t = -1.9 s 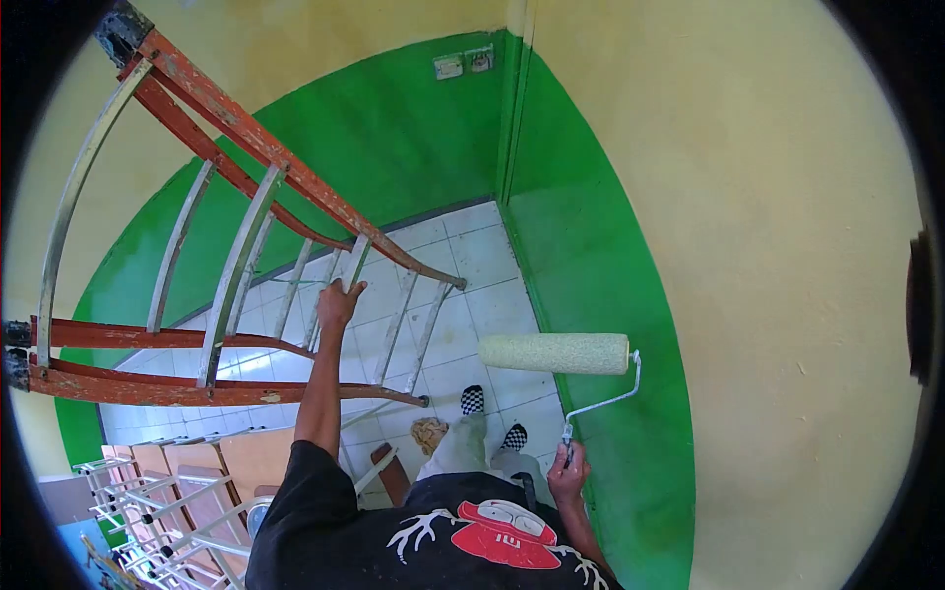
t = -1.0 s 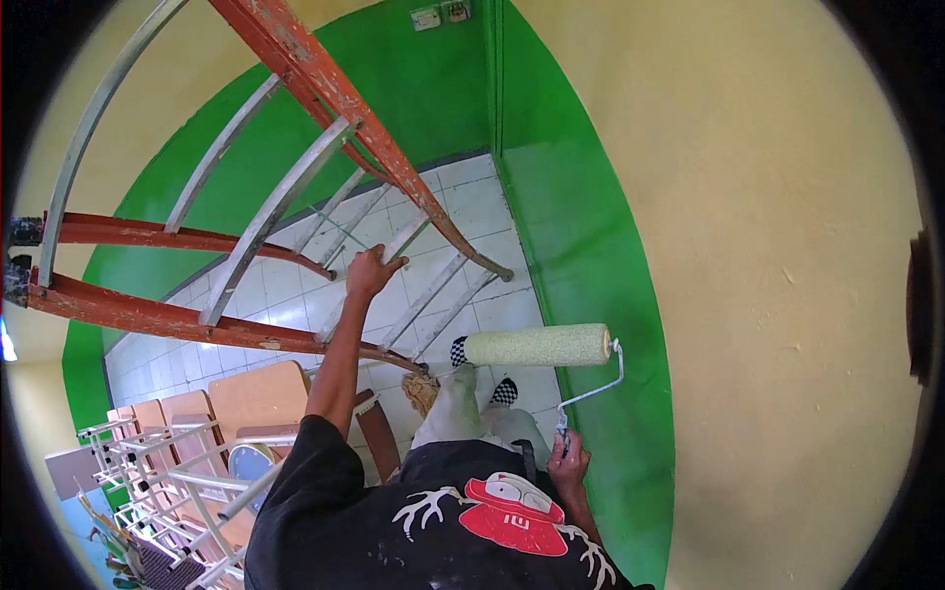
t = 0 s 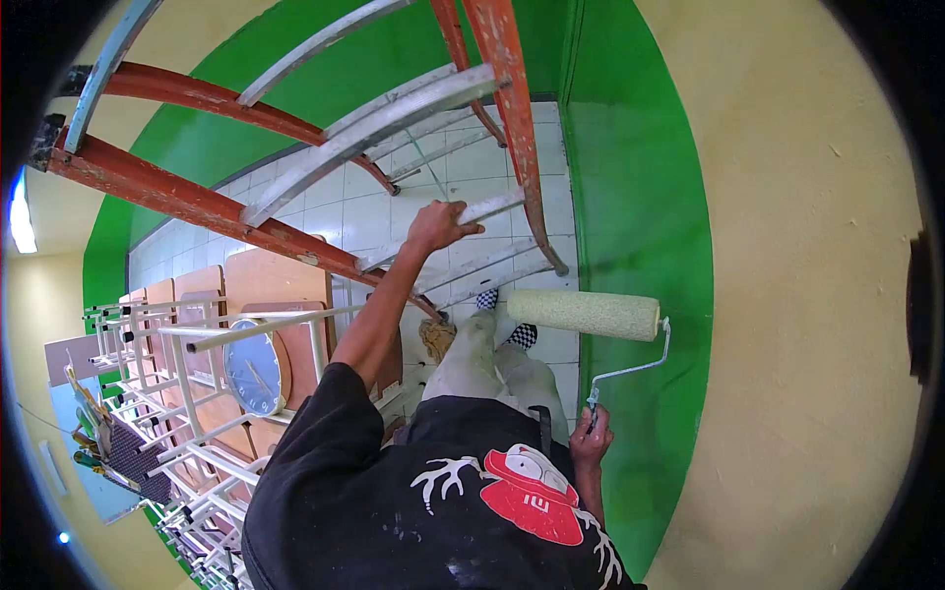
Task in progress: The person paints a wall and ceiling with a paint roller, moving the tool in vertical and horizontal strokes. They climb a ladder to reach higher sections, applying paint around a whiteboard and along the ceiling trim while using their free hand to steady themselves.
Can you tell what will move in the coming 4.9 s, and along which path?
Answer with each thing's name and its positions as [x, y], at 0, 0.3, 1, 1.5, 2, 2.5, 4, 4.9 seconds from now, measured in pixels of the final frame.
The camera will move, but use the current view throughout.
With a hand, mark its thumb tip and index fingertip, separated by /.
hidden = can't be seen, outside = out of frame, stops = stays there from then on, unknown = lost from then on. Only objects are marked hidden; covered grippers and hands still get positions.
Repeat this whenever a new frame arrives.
paint roller: [586, 313] [584, 308] [591, 325] [588, 306] [594, 252] [832, 231] hidden hidden
orange folding stepladder: [354, 147] [361, 152] [350, 164] [320, 62] stops
left hand: [483, 233]/[458, 222] [480, 240]/[454, 230] [464, 263]/[445, 250] [461, 253]/[447, 235] [451, 222]/[442, 190] unknown
right hand: [583, 414]/[590, 409] [581, 403]/[590, 398] [562, 424]/[570, 422] [555, 417]/[561, 419] [545, 393]/[565, 379] [570, 448]/[591, 428] unknown

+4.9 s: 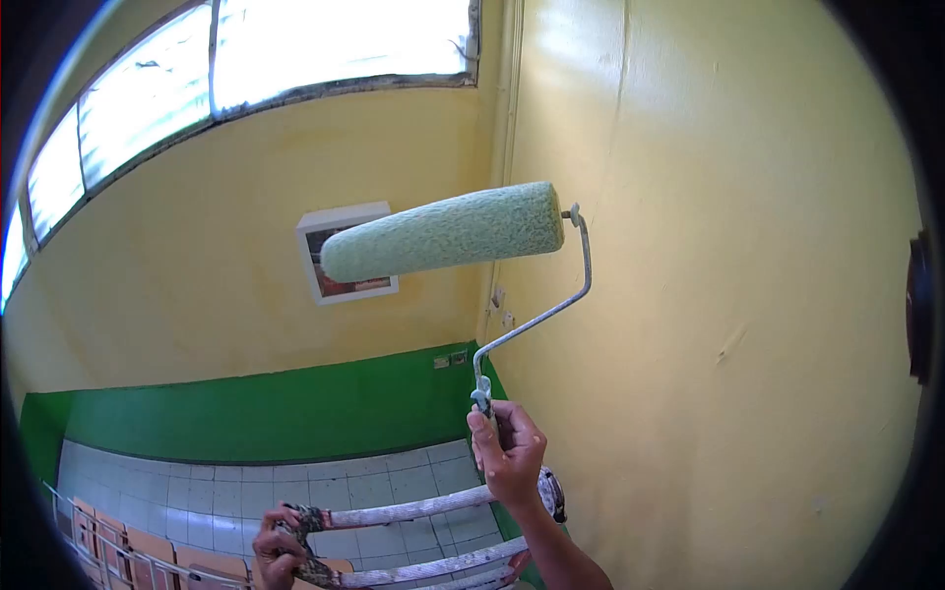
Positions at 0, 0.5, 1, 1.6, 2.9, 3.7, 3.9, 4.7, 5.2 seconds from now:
paint roller: [446, 232] [495, 117] [476, 92] [463, 15] outside outside outside hidden hidden
left hand: [303, 566]/[301, 556] [313, 519]/[309, 505] [333, 543]/[323, 506] [318, 521]/[317, 514] outside unknown
right hand: [474, 416]/[478, 413] [492, 287]/[492, 306] [493, 223]/[494, 240] [533, 89]/[543, 99] outside unknown

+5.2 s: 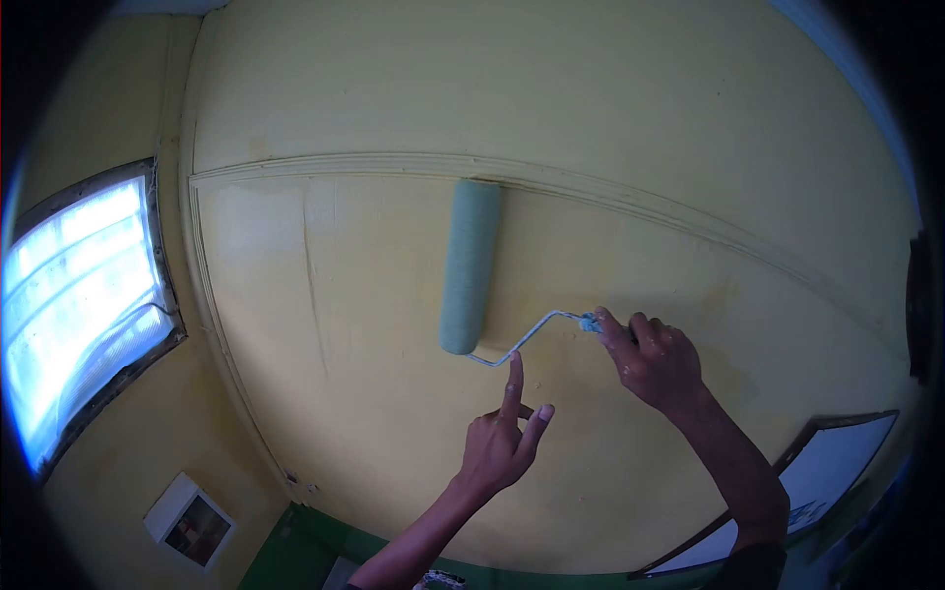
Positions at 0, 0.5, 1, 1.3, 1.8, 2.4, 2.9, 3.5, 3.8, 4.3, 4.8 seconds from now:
paint roller: [471, 267] [638, 307] [639, 307] [620, 302] [736, 332] [658, 314] [770, 359] [739, 358] [761, 322] [750, 321] [729, 315]
left hand: [549, 408]/[509, 357] [571, 410]/[539, 358] [538, 385]/[514, 344] [504, 261]/[495, 232] [468, 192]/[459, 153] [473, 186]/[465, 154] stops
right hand: [612, 341]/[608, 311] [738, 393]/[738, 368] [739, 392]/[739, 363] [734, 376]/[732, 347] [809, 402]/[811, 377] [763, 384]/[764, 357] [804, 442]/[811, 426] [706, 466]/[714, 454] [720, 438]/[725, 427] [698, 447]/[710, 433] [674, 447]/[691, 431]

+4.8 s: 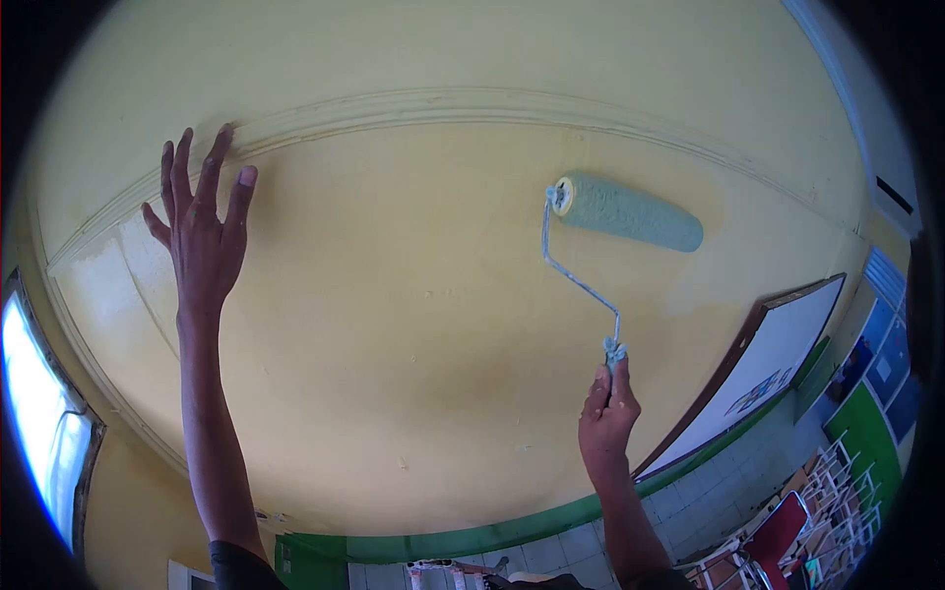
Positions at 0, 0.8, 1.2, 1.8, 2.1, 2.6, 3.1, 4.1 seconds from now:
paint roller: [626, 211] [556, 264] [579, 241] [650, 299] [664, 279] [680, 259] [701, 204] [720, 201]
left hand: [248, 172]/[227, 133] [258, 168]/[231, 127] [264, 175]/[243, 127] [256, 177]/[237, 129] [258, 178]/[238, 128] [253, 179]/[235, 131] [473, 186]/[471, 101] [651, 146]/[654, 119]
right hand: [599, 383]/[614, 359] [546, 416]/[565, 387] [616, 386]/[634, 359] [643, 411]/[651, 399] [662, 394]/[671, 382] [672, 373]/[678, 359] [687, 333]/[691, 318] [706, 315]/[707, 305]

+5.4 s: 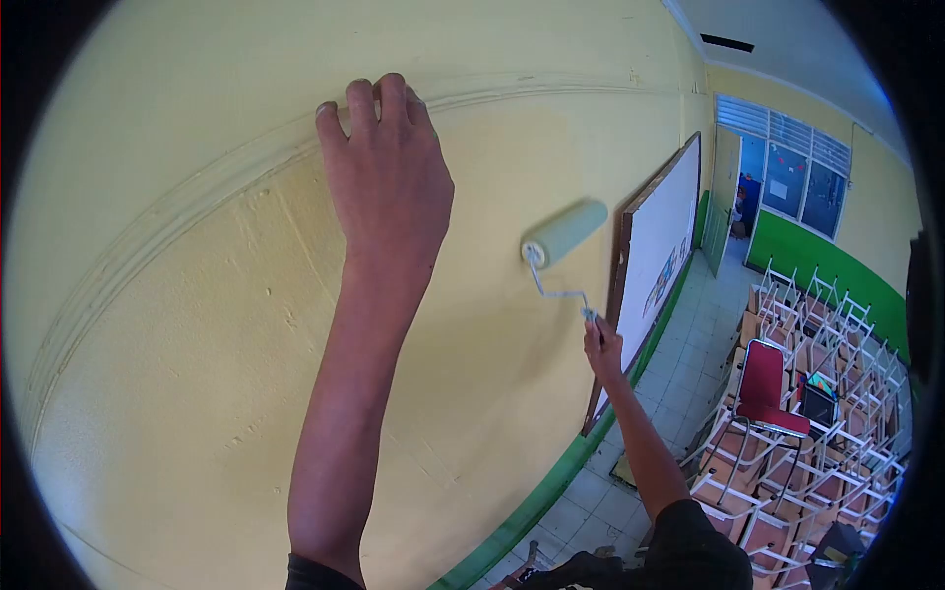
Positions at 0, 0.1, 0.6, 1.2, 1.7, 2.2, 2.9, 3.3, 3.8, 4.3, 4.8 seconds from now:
paint roller: [564, 233] [567, 253] [580, 174] [591, 174] [593, 262] [585, 295] [544, 265] [538, 273] [533, 314] [536, 164] [559, 216]
right hand: [590, 319]/[587, 314] [595, 334]/[593, 328] [610, 264]/[608, 269] [617, 261]/[615, 276] [621, 331]/[619, 342] [622, 359]/[625, 369] [585, 363]/[585, 356] [585, 370]/[586, 361] [575, 401]/[577, 389] [580, 284]/[580, 274] [588, 302]/[588, 298]

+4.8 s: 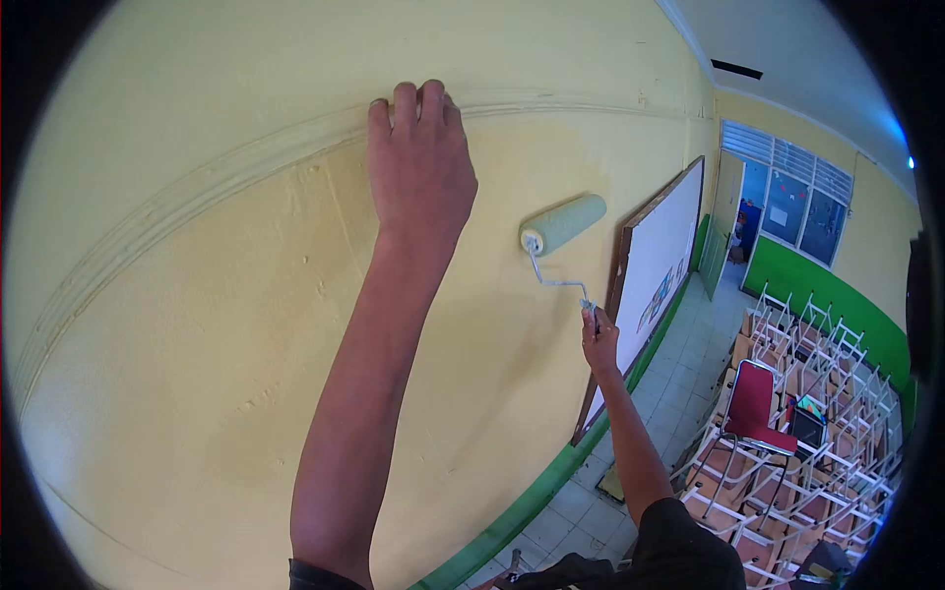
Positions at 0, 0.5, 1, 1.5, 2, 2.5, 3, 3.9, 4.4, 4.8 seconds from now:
paint roller: [564, 224] [583, 136] [587, 170] [594, 185] [599, 184] [604, 138] [607, 125] [595, 140] [595, 169] [598, 148]
right hand: [586, 306]/[586, 303] [600, 227]/[600, 240] [596, 253]/[592, 257] [608, 258]/[605, 268] [609, 254]/[607, 270] [623, 217]/[625, 231] [632, 202]/[631, 206] [619, 217]/[618, 223] [617, 242]/[615, 248] [609, 230]/[611, 245]

